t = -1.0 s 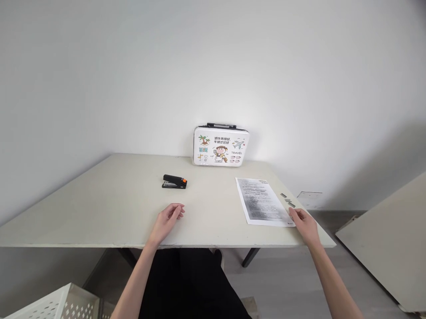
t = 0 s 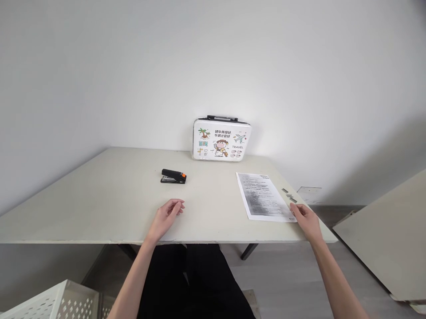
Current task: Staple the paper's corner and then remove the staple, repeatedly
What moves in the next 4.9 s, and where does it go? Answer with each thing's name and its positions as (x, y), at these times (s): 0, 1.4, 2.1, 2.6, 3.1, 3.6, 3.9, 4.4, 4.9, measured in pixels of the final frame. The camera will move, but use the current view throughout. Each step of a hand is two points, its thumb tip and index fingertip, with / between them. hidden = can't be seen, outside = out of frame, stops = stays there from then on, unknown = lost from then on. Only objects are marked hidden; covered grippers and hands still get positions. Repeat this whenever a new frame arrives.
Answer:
printed white paper: (264, 196) (264, 196) (264, 198) (244, 205) (197, 219) (168, 222) (159, 219) (159, 217) (162, 210)
left hand: (181, 203)/(184, 205) (181, 206)/(184, 207) (181, 206)/(184, 207) (182, 206)/(185, 208) (183, 207)/(185, 205) (163, 213)/(164, 200) (155, 210)/(154, 193) (155, 208)/(154, 195) (160, 201)/(157, 190)
right hand: (291, 205)/(291, 211) (292, 207)/(292, 212) (279, 211)/(278, 203) (261, 226)/(256, 212) (217, 237)/(210, 226) (208, 233)/(200, 225) (256, 215)/(251, 214) (257, 213)/(254, 216) (257, 214)/(253, 217)

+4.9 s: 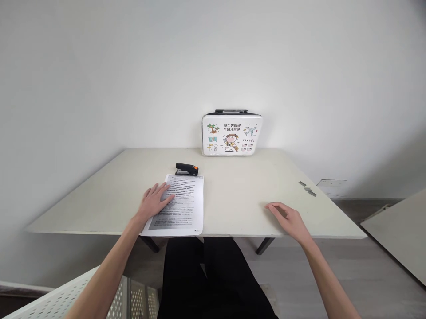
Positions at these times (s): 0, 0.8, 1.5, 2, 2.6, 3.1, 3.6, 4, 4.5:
black stapler with orange button: (186, 169) (186, 169) (186, 169) (186, 169) (186, 169) (187, 167) (210, 169) (251, 201) (255, 200)
left hand: (173, 195)/(170, 186) (162, 190)/(162, 185) (163, 190)/(162, 185) (163, 190)/(162, 184) (164, 189)/(158, 180) (187, 169)/(185, 166) (207, 170)/(205, 167) (248, 202)/(246, 198) (245, 205)/(243, 199)
right hand: (271, 207)/(267, 210) (270, 206)/(267, 209) (270, 205)/(266, 209) (270, 205)/(265, 208) (270, 204)/(265, 208) (270, 204)/(265, 207) (270, 201)/(264, 205) (272, 197)/(264, 202) (269, 196)/(264, 201)

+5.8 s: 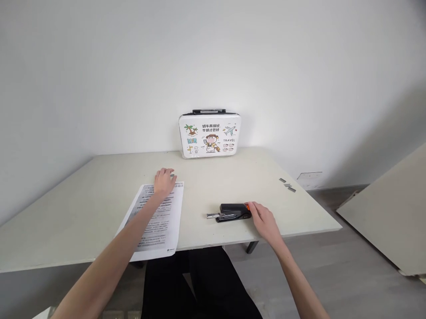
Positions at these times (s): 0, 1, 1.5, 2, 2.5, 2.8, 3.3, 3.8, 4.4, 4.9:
printed white paper: (153, 219) (153, 219) (153, 219) (153, 219) (153, 219) (153, 219) (153, 219) (153, 218) (166, 257) (169, 258)
left hand: (176, 176)/(175, 172) (213, 211)/(215, 210) (215, 216)/(216, 215) (216, 216)/(216, 215) (216, 226)/(215, 224) (225, 230)/(222, 220) (226, 229)/(220, 222) (164, 184)/(162, 182) (183, 202)/(182, 198) (186, 204)/(184, 199)
right hand: (251, 204)/(243, 206) (252, 203)/(243, 206) (252, 204)/(244, 206) (251, 203)/(243, 207) (240, 218)/(240, 210) (240, 220)/(240, 213) stops

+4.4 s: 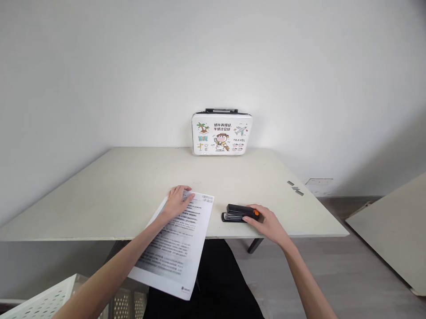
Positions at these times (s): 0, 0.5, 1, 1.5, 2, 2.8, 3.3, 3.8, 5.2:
printed white paper: (174, 241) (177, 243) (178, 241) (182, 242) (194, 249) (204, 250) (206, 248) stops
black stapler with orange button: (242, 214) (242, 213) (241, 213) (241, 213) (244, 213) (242, 205) (241, 203) stops
left hand: (192, 194)/(190, 191) (194, 196)/(192, 191) (197, 196)/(199, 194) (202, 193)/(201, 193) (213, 203)/(211, 199) (210, 205)/(215, 206) (219, 215)/(222, 206) (222, 220)/(224, 203) (224, 220)/(225, 202)
right hand: (245, 217)/(245, 211) (245, 217)/(245, 210) (245, 216)/(244, 210) (245, 217)/(244, 210) (245, 216)/(245, 211) (243, 209)/(244, 205) (243, 207)/(243, 202) (234, 179)/(230, 186) (219, 182)/(221, 190)

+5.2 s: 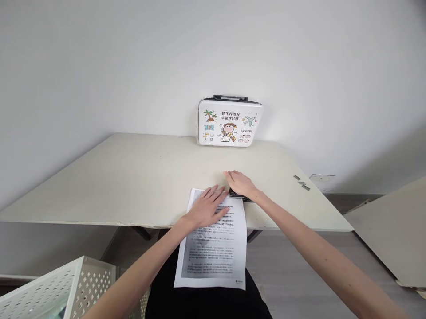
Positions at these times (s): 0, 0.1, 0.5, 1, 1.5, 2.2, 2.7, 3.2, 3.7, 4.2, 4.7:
printed white paper: (214, 236) (214, 236) (214, 236) (214, 236) (214, 236) (214, 236) (214, 236) (214, 236) (214, 236) (214, 236) (215, 226)
black stapler with orange button: (243, 193) (243, 193) (244, 195) (243, 194) (243, 194) (243, 194) (243, 195) (244, 193) (244, 194) (249, 195) (252, 196)
left hand: (229, 210)/(230, 193) (229, 210)/(230, 193) (228, 211)/(230, 194) (229, 211)/(229, 194) (229, 211)/(230, 194) (228, 211)/(230, 192) (229, 211)/(230, 192) (229, 210)/(228, 192) (228, 209)/(228, 191) (215, 204)/(218, 190) (194, 223)/(201, 208)
right hand: (225, 172)/(226, 181) (226, 172)/(226, 180) (227, 171)/(226, 180) (225, 174)/(226, 182) (225, 174)/(225, 182) (225, 174)/(226, 183) (225, 178)/(225, 182) (224, 178)/(224, 180) (229, 174)/(227, 178) (252, 199)/(251, 193) (255, 201)/(255, 196)

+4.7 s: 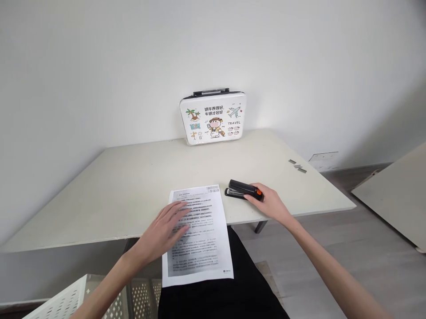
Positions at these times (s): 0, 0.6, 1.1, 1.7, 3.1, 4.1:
printed white paper: (197, 231) (224, 189) (237, 176) (270, 165) (266, 170) (266, 170)
black stapler with orange button: (244, 191) (256, 177) (260, 175) (260, 174) (213, 190) (213, 191)
left hand: (186, 228)/(193, 211) (218, 190)/(217, 178) (226, 204)/(225, 187) (249, 192)/(247, 177) (195, 198)/(198, 189) (187, 200)/(193, 188)
right hand: (247, 195)/(247, 190) (260, 182)/(260, 178) (263, 181)/(265, 177) (263, 180)/(264, 176) (226, 181)/(219, 183) (216, 193)/(216, 188)

